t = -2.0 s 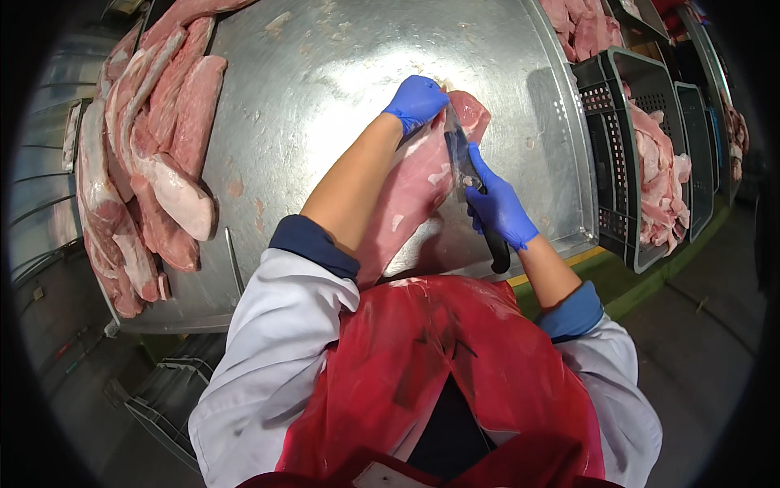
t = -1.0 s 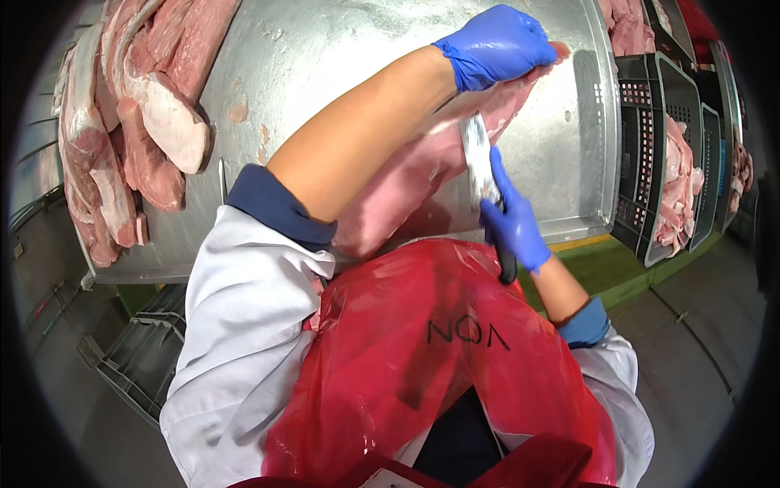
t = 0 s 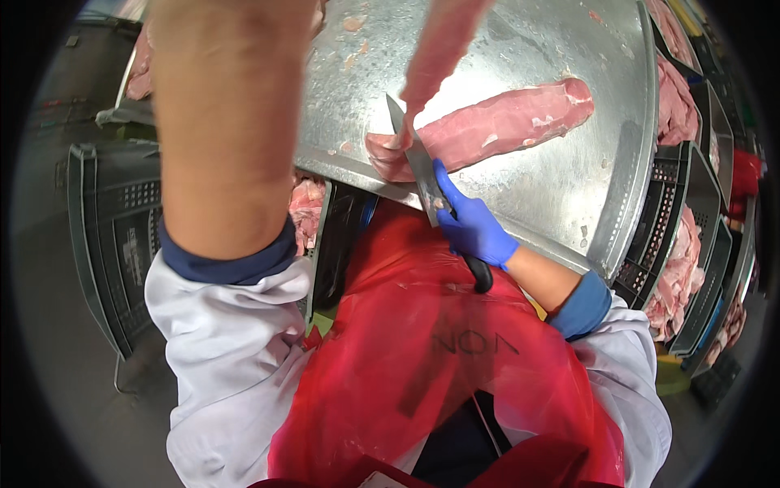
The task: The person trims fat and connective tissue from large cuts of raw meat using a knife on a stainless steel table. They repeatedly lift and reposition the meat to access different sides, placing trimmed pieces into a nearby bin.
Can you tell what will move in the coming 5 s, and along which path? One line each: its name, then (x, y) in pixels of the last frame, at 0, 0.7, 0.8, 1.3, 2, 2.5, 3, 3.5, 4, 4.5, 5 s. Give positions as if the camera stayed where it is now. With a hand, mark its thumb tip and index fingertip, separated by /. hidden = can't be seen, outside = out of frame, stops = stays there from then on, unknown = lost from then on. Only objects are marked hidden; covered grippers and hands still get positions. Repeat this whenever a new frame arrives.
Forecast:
black-handled knife: (430, 193) (547, 99) (575, 78) (591, 95) (605, 117) (578, 130) (556, 110) (590, 139) (559, 119) (556, 130) (526, 127)
lean pink pork loin: (485, 127) (469, 127) (477, 127) (490, 135) (519, 126) (520, 130) (513, 125) (503, 133) (505, 121) (506, 110) (495, 88)
long strip of meat trimming: (441, 46) (224, 243) (287, 220) hidden hidden hidden hidden hidden hidden hidden hidden
short strip of meat trimming: hidden hidden hidden hidden hidden hidden hidden hidden (560, 72) (585, 79) (604, 67)
left hand: outside (145, 248)/(138, 243) (246, 204)/(225, 189) (512, 109)/(490, 102) (567, 104)/(558, 101) (572, 97)/(561, 97) (597, 74)/(585, 72) (544, 85)/(533, 82) (569, 76)/(556, 76) (589, 82)/(579, 82) (603, 67)/(587, 59)
right hand: (435, 195)/(435, 149) (544, 115)/(559, 84) (562, 88)/(576, 62) (579, 101)/(584, 99) (593, 116)/(607, 114) (574, 135)/(590, 119) (557, 112)/(572, 96) (582, 142)/(607, 131) (560, 121)/(574, 107) (554, 126)/(567, 112) (525, 136)/(540, 112)

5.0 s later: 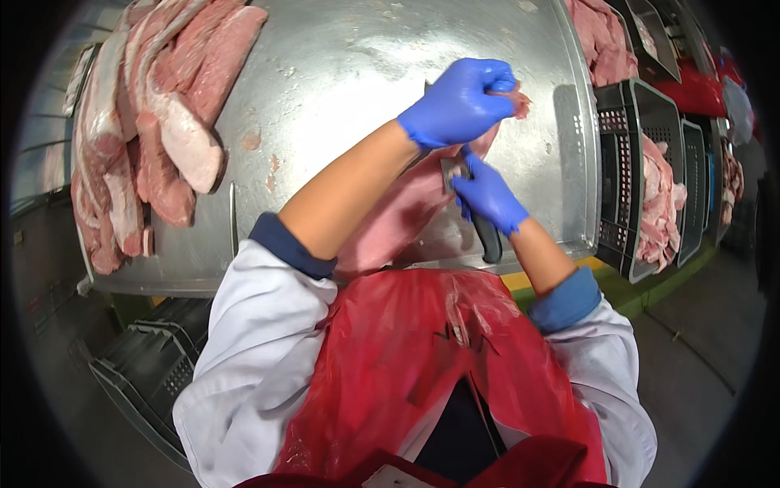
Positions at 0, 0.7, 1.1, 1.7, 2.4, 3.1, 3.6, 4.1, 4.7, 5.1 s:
black-handled knife: (456, 174) (457, 91) (482, 98) (498, 144) (449, 169) (486, 180) (491, 188) (458, 189) (531, 104) (348, 121)
lean pink pork loin: (408, 201) (406, 196) (414, 178) (425, 149) (423, 143) (432, 158) (425, 151) (425, 151) (439, 118) (432, 126)
short strip of meat trimming: (514, 104) (277, 346) hidden hidden hidden hidden hidden hidden hidden hidden
thin strip of fat and sinew: hidden hidden hidden hidden hidden (429, 186) (423, 230) (298, 326) hidden hidden
left hand: (512, 103)/(492, 104) (269, 340)/(253, 335) (368, 210)/(357, 182) (413, 166)/(411, 169) (412, 170)/(411, 171) (411, 185)/(409, 184) (395, 242)/(392, 242) (291, 338)/(288, 340) (393, 93)/(376, 70) (328, 218)/(288, 197)
right hand: (458, 189)/(462, 146) (462, 109)/(450, 70) (483, 110)/(480, 73) (492, 169)/(501, 126) (480, 174)/(442, 157) (518, 188)/(479, 171) (516, 202)/(488, 167) (466, 207)/(457, 178) (526, 119)/(537, 108) (383, 116)/(345, 103)

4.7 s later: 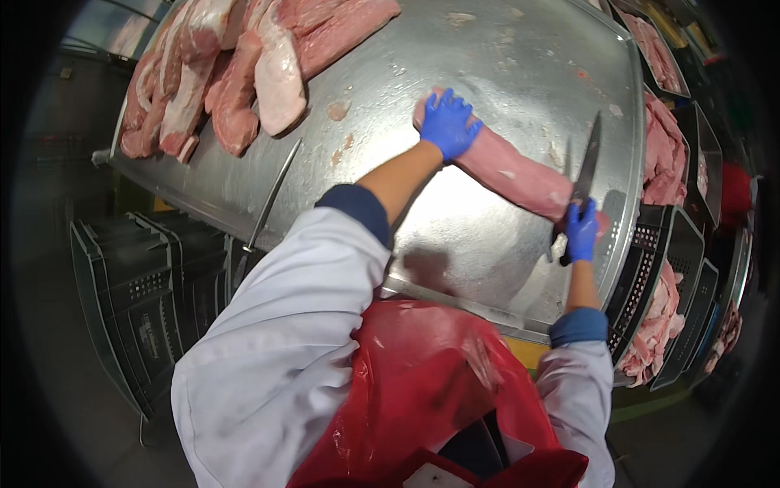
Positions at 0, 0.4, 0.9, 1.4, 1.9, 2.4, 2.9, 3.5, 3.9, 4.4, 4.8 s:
black-handled knife: (583, 193) (428, 138) (442, 155) (528, 213) (468, 267) (453, 253) (557, 179) (516, 262) (557, 315) (587, 320) (598, 308)
lean pink pork loin: (509, 171) (503, 175) (503, 175) (503, 175) (508, 174) (512, 169) (512, 169) (468, 119) (570, 165) (703, 177) (703, 177)
cut half of pork loin: hidden hidden hidden hidden hidden hidden hidden (575, 183) (575, 183) (575, 183) (550, 185)
small scrap of fat: hidden hidden hidden hidden (407, 190) (397, 202) hidden hidden hidden hidden hidden
left hand: (474, 133)/(468, 106) (369, 215)/(343, 178) (323, 218)/(293, 196) (426, 199)/(424, 187) (407, 190)/(407, 195) (394, 195)/(396, 202) (396, 228)/(396, 189) (469, 129)/(456, 101) (584, 143)/(583, 148) (613, 179)/(601, 135) (557, 191)/(546, 161)
right hand: (574, 203)/(586, 198) (459, 148)/(433, 121) (463, 178)/(448, 145) (524, 238)/(535, 195) (482, 287)/(473, 252) (468, 273)/(455, 239) (551, 185)/(570, 155) (515, 285)/(536, 255) (542, 336)/(571, 315) (572, 341)/(595, 321) (584, 334)/(606, 311)

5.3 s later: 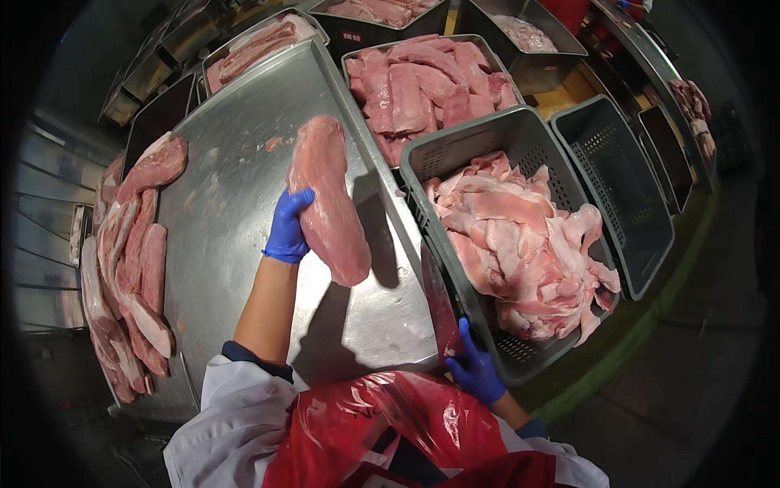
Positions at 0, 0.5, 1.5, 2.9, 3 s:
black-handled knife: (445, 327) (443, 335) (350, 300) (376, 304) (377, 304)
cut half of pork loin: (327, 201) outside hidden hidden hidden
fat-covered pork loin: (93, 287) (93, 287) (93, 287) (224, 311) (231, 315)
left hand: (307, 191)/(320, 170) outside (200, 345)/(186, 342) (245, 326)/(222, 294) (250, 324)/(226, 293)
right hand: (448, 362)/(466, 321) (449, 370)/(464, 332) (360, 318)/(358, 281) (371, 312)/(387, 287) (372, 312)/(388, 287)

